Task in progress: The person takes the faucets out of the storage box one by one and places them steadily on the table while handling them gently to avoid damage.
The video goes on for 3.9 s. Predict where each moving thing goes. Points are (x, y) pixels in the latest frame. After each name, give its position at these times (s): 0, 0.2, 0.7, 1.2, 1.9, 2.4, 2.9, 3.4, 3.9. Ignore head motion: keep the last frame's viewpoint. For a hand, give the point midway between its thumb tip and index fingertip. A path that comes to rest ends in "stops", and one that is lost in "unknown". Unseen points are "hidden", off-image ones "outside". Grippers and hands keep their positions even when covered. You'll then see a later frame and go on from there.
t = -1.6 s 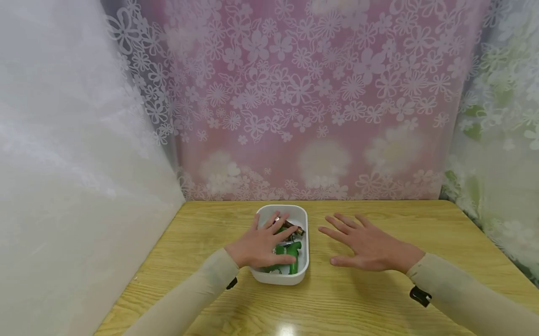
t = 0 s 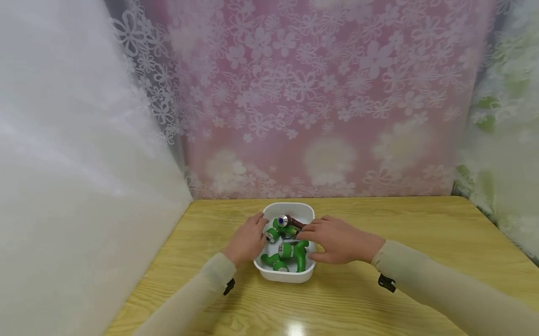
green faucet: (296, 251) (296, 251) (296, 251) (289, 254) (289, 254) (294, 245) (308, 236) (325, 233) (336, 232)
right hand: (307, 247) (299, 249) (289, 254) (287, 255) (284, 247) (289, 237) (301, 228) (316, 225) (326, 223)

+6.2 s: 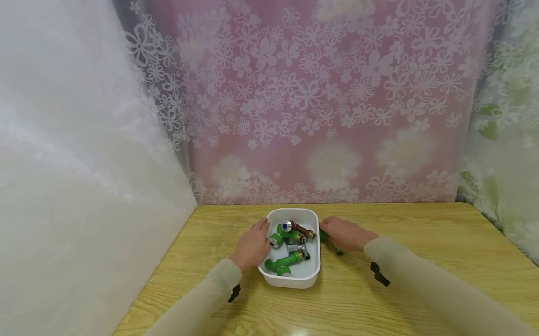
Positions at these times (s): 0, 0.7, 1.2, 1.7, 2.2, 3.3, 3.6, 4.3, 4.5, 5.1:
right hand: (327, 232) (328, 228) (321, 222) (305, 225) (294, 223) (292, 228) (292, 229) (289, 224) (288, 224) (293, 222)

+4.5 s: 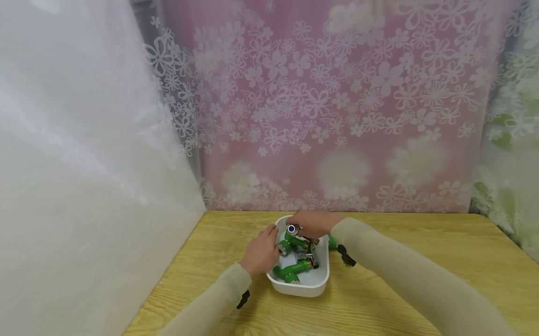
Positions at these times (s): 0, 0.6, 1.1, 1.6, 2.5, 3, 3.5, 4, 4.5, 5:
brown faucet with chrome knob: (303, 234) (309, 232) (320, 232) (338, 235) (363, 241) (367, 245) stops
right hand: (296, 230) (301, 228) (314, 228) (331, 231) (356, 238) (361, 242) (366, 244) stops

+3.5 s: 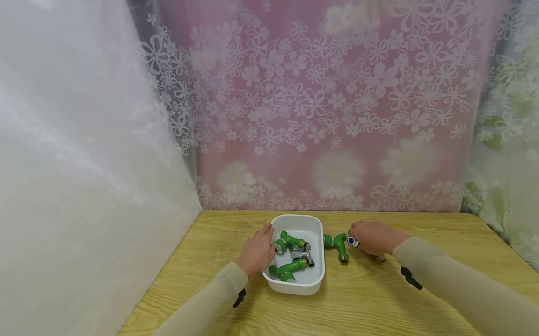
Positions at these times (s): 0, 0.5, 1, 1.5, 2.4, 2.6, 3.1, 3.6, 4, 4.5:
right hand: (361, 243) (362, 244) (361, 247) (362, 246) (362, 246) (362, 246) (362, 246) (362, 246) (361, 243) (338, 233)

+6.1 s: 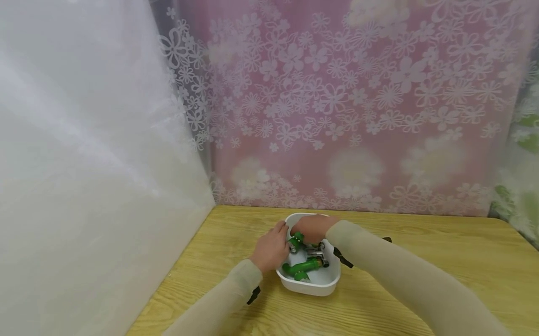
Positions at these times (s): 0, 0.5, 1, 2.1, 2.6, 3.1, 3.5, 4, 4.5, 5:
green faucet: (299, 242) (300, 243) (301, 243) (326, 234) (356, 236) (380, 240) (396, 244) (408, 248) (413, 254) (413, 255)
right hand: (303, 240) (305, 240) (305, 240) (328, 235) (355, 237) (378, 242) (395, 245) (407, 249) (414, 252) (411, 255)

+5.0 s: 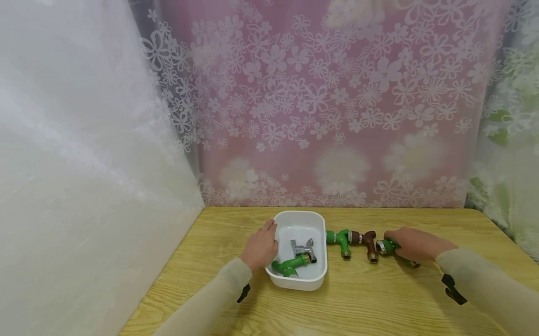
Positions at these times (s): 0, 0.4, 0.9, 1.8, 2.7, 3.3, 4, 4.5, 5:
right hand: (394, 247) (394, 244) (392, 241) (390, 240) (353, 231) (320, 233) (299, 240) (296, 248) (299, 254)

